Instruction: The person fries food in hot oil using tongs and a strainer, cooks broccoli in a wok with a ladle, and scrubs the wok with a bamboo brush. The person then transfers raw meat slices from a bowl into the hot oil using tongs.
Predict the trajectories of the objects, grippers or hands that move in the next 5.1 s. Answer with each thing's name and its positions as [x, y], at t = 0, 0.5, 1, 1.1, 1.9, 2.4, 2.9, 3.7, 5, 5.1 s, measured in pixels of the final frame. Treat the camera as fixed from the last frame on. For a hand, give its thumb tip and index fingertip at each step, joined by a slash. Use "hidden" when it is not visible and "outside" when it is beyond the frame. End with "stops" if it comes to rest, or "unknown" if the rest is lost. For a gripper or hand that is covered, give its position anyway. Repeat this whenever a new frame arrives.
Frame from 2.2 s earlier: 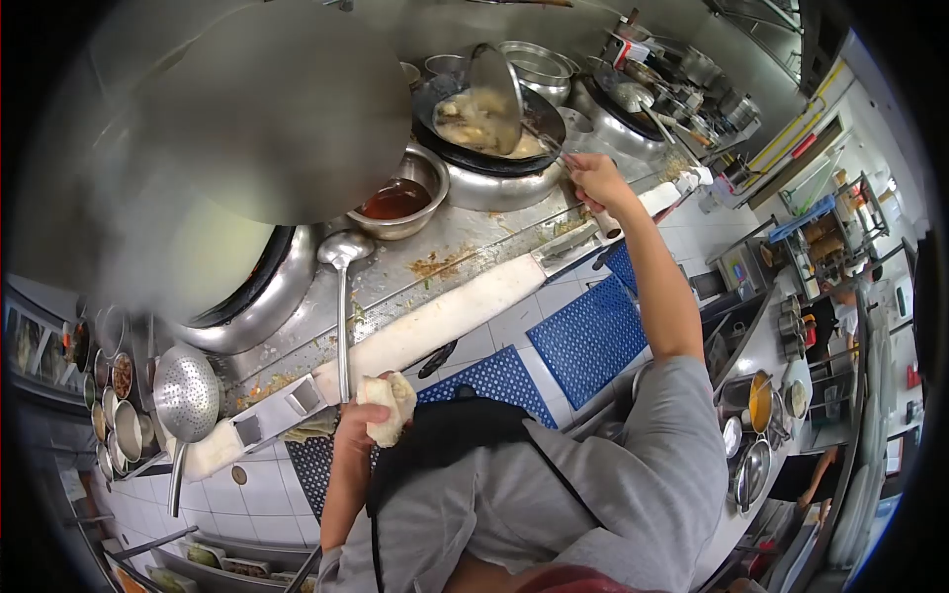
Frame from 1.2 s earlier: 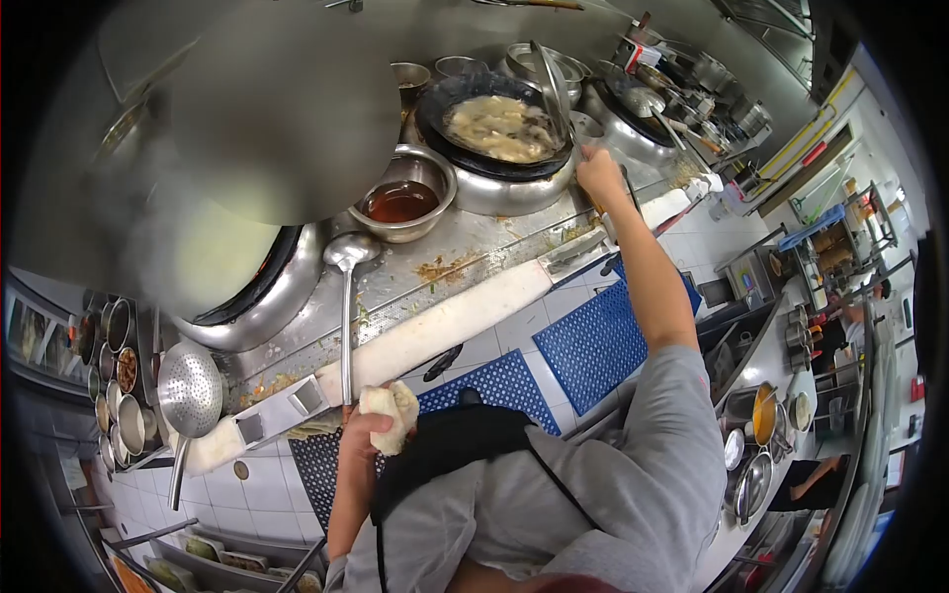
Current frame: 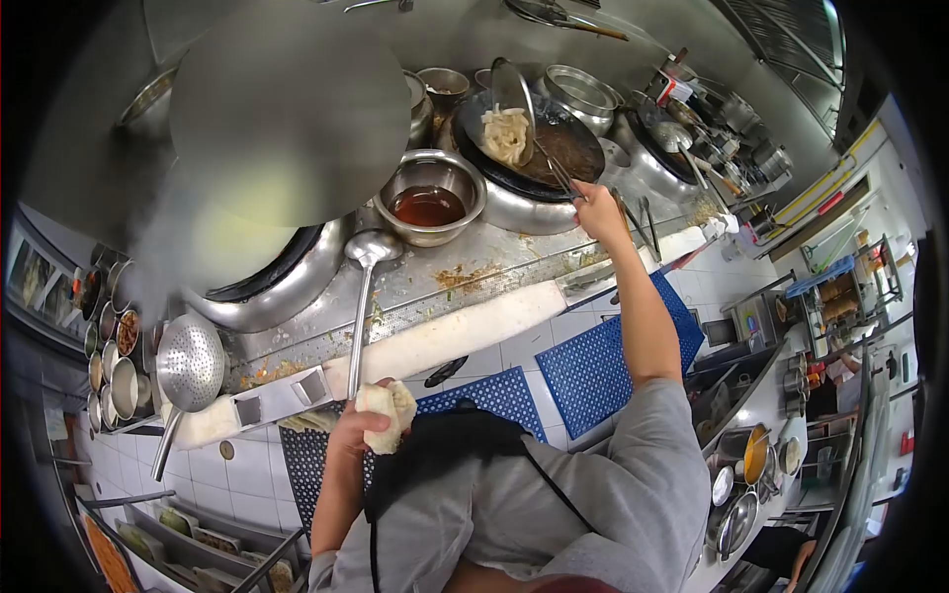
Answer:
wire mesh strainer: [513, 110] [504, 93] [526, 112] [531, 103] [540, 89] [564, 122] [557, 104] [601, 135] [525, 150] [521, 149]
cream-colored cloth: [387, 414] [388, 413] [400, 412] [400, 414] [371, 400] [327, 384] [290, 398] [282, 403] stops
battered food pieces: [504, 135] [506, 145] [518, 150] [521, 148] stops
left hand: [384, 422]/[391, 381] [383, 421]/[396, 382] [398, 419]/[410, 383] [399, 421]/[410, 383] [362, 400]/[368, 378] [320, 381]/[316, 372] [290, 395]/[259, 379] [415, 391]/[393, 377] [279, 454]/[288, 467] [272, 445]/[273, 452]
right hand: [577, 201]/[574, 183] [561, 187]/[550, 173] [584, 206]/[576, 192] [584, 186]/[579, 170] [578, 194]/[576, 173] [592, 206]/[596, 188] [584, 211]/[580, 198] [588, 205]/[587, 203] [525, 216]/[539, 201] [494, 228]/[500, 222]

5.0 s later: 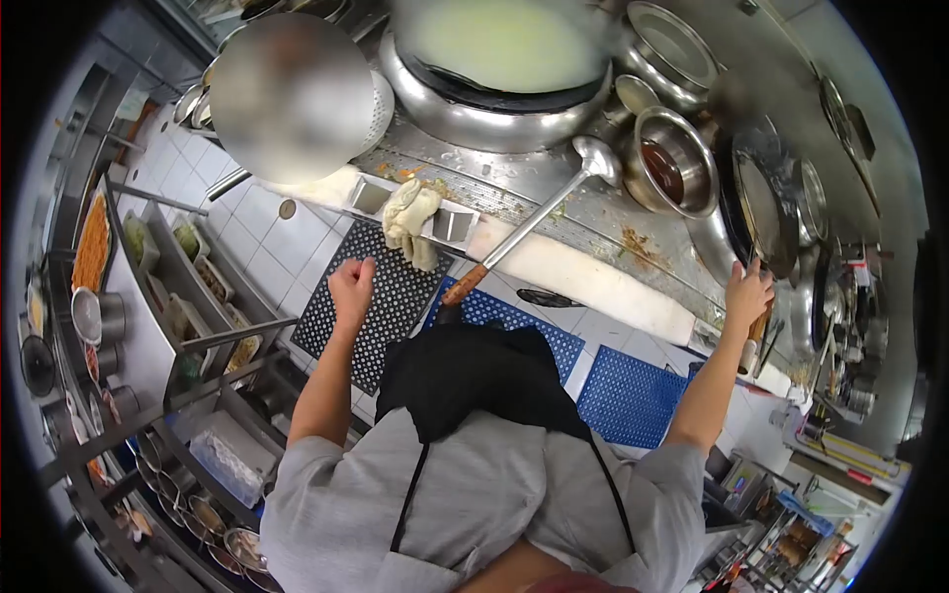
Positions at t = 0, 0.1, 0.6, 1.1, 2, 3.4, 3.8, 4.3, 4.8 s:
cream-colored cloth: [412, 218] [412, 218] [423, 220] [319, 216] [279, 231] [456, 83] [451, 99] [415, 148] [384, 189]
steel ladle with wooden grip: [543, 212] [543, 212] [543, 212] [571, 205] [681, 60] [572, 153] [574, 145] [595, 170] [591, 188]
large black wok: [501, 44] [501, 44] [501, 44] [501, 44] [501, 44] [498, 37] [504, 43] [497, 71] [477, 88]
broccoli florets: hidden hidden hidden hidden hidden hidden [503, 30] [467, 61] [426, 74]
left hand: [369, 260]/[365, 277] [376, 249]/[370, 256] [423, 224]/[415, 182] [306, 212]/[332, 198] [268, 208]/[287, 212] [457, 63]/[465, 68] [446, 77]/[454, 83] [405, 122]/[414, 126] [379, 169]/[380, 170]
right hand: [736, 262]/[751, 261] [724, 252]/[726, 250] [476, 297]/[479, 279] [450, 280]/[464, 272] [681, 55]/[669, 53] [490, 242]/[528, 211] [480, 223]/[510, 197] [462, 263]/[510, 230] [430, 297]/[484, 266]

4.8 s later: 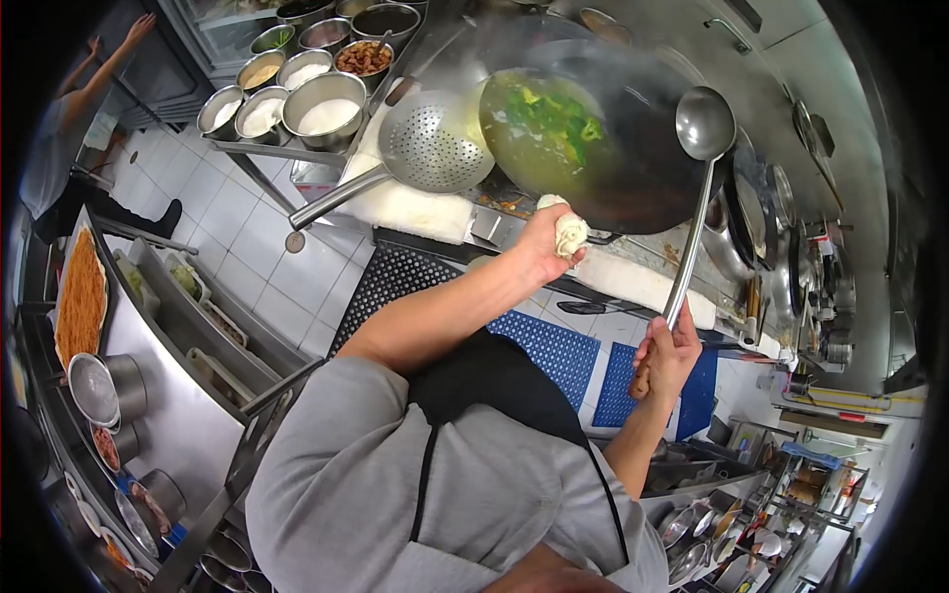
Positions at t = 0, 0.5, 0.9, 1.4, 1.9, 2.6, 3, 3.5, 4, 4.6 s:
cream-colored cloth: [566, 228] [558, 235] [549, 239] [544, 236] [529, 240] [536, 239] [541, 160] [566, 134] [564, 122] [567, 124]
steel ladle with wooden grip: [695, 230] [695, 226] [692, 219] [679, 209] [651, 191] [654, 187] [721, 149] outside outside [639, 101]
large black wok: [596, 138] [596, 145] [599, 139] [604, 131] [597, 111] [564, 94] [566, 86] stops
broccoli florets: [552, 117] [529, 117] [516, 122] [510, 126] [457, 137] [441, 151] stops
left hand: [573, 212]/[573, 213] [567, 220]/[564, 220] [559, 224]/[561, 225] [555, 223]/[560, 229] [547, 230]/[559, 245] [555, 227]/[560, 243] [552, 147]/[551, 151] [572, 118]/[575, 127] [574, 114]/[571, 119] [577, 109]/[576, 121]
right hand: [657, 318]/[677, 292] [656, 319]/[675, 293] [650, 320]/[672, 290] [635, 318]/[662, 286] [610, 321]/[644, 287] [613, 320]/[654, 291] [668, 258]/[698, 236] outside outside [660, 171]/[658, 146]

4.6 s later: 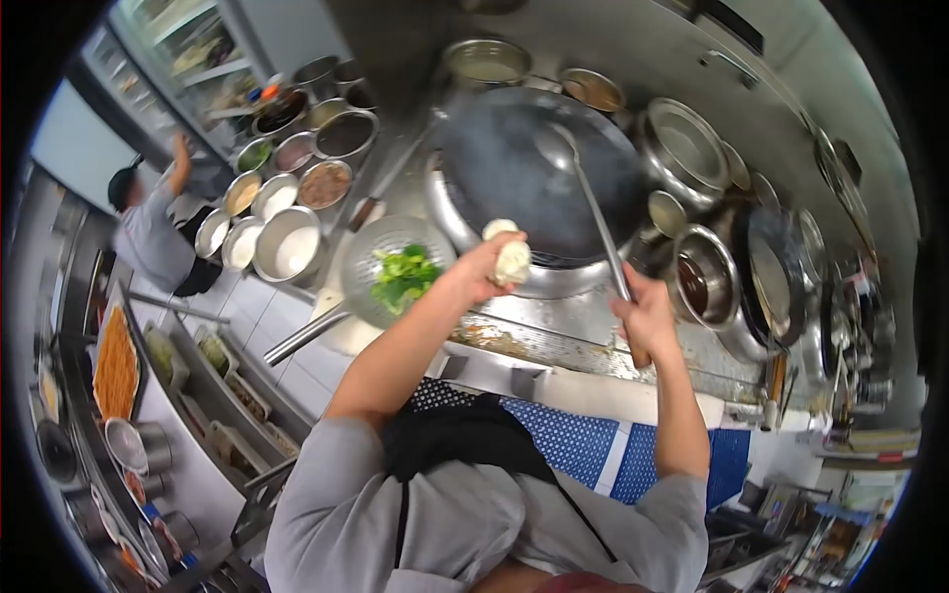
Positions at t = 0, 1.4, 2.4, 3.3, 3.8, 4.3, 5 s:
cream-colored cloth: [509, 255] [241, 387] [224, 324] [238, 304] [248, 298] [252, 302] [257, 301]
steel ladle with wooden grip: [593, 212] [290, 76] [297, 178] [544, 238] [308, 290] [292, 291] [290, 291]
left hand: [520, 234]/[520, 249] [236, 383]/[247, 373] [212, 318]/[239, 302] [219, 296]/[239, 279] [228, 289]/[247, 272] [239, 293]/[258, 276] [243, 293]/[263, 277]
right hand: [616, 303]/[620, 266] [289, 82]/[289, 80] [334, 199]/[308, 203] [505, 361]/[528, 334] [349, 382]/[355, 344] [329, 374]/[337, 336] [324, 353]/[335, 325]

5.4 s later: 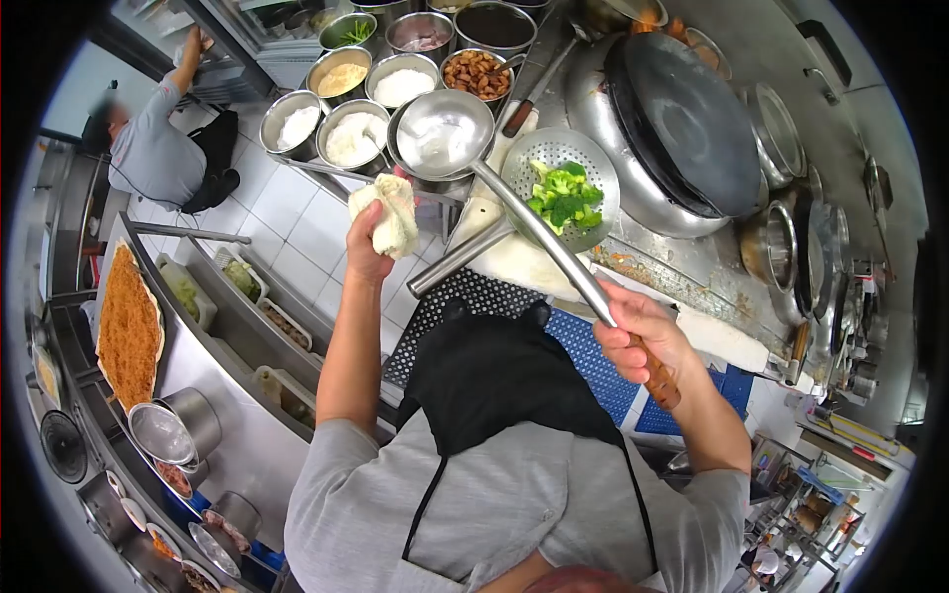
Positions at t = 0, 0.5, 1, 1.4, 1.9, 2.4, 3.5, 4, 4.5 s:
cream-colored cloth: [387, 213] [384, 216] [608, 279] [690, 344] [714, 319] [801, 252] hidden [791, 273] [777, 260]
steel ladle with wooden grip: [526, 218] [667, 210] [813, 234] [832, 207] [837, 209] [810, 265] [800, 274] [793, 266] [790, 232]
left hand: [373, 201]/[394, 174] [368, 200]/[380, 180] [622, 288]/[608, 256] [705, 349]/[682, 322] [728, 322]/[708, 300] [811, 242]/[807, 247] [806, 291]/[797, 279] [802, 266]/[792, 257] [791, 253]/[784, 247]
right hand: [620, 304]/[584, 279] [706, 327]/[687, 293] [810, 264]/[807, 274] [831, 212]/[831, 221] [833, 222]/[833, 230] [808, 291]/[802, 294] [741, 359]/[747, 356] [769, 390]/[758, 385] [782, 292]/[766, 284]

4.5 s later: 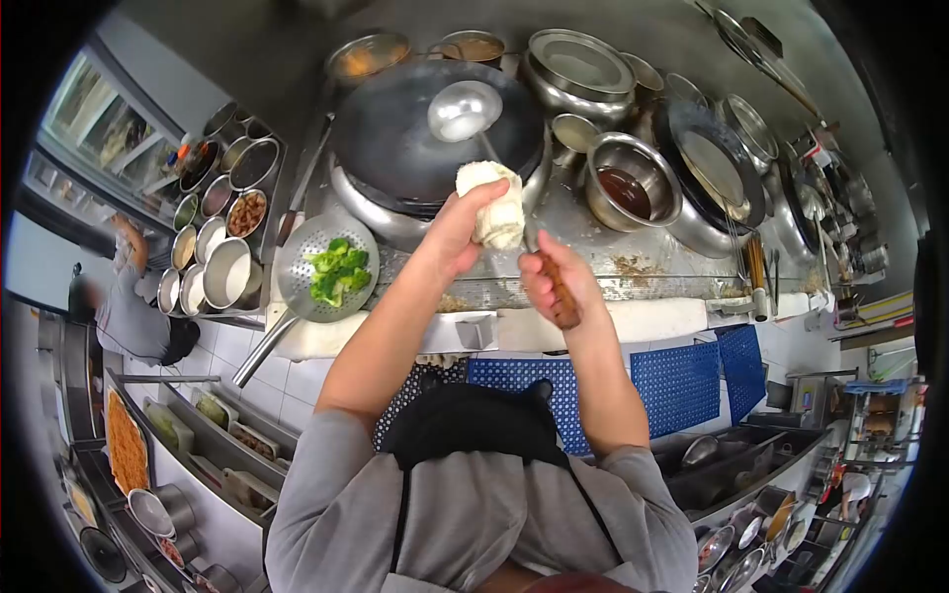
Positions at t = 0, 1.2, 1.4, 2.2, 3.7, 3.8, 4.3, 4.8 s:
cream-colored cloth: [494, 205] [340, 323] [291, 329] [288, 363] [348, 260] [355, 239] [315, 373] [314, 298]
steel ladle with wooden grip: [494, 160] [497, 161] [505, 157] [470, 179] [509, 154] [518, 148] [486, 162] [440, 147]
perforated steel skimmer: [328, 267] [328, 267] [328, 267] [329, 269] [351, 125] [357, 106] [303, 244] [310, 259]
broccoli florets: [338, 271] [338, 271] [338, 271] [340, 271] [358, 132] [396, 137] [436, 132] [422, 144]
left hand: [499, 182]/[510, 181] [342, 309]/[344, 298] [302, 316]/[293, 314] [297, 359]/[287, 348] [355, 260]/[344, 247] [361, 239]/[343, 221] [313, 373]/[309, 356] [316, 287]/[323, 273]
right hand: [541, 234]/[519, 239] [526, 197]/[516, 199] [519, 216]/[518, 211] [492, 226]/[488, 210] [515, 225]/[531, 192] [528, 243]/[543, 203] [525, 234]/[525, 199] [479, 225]/[485, 187]

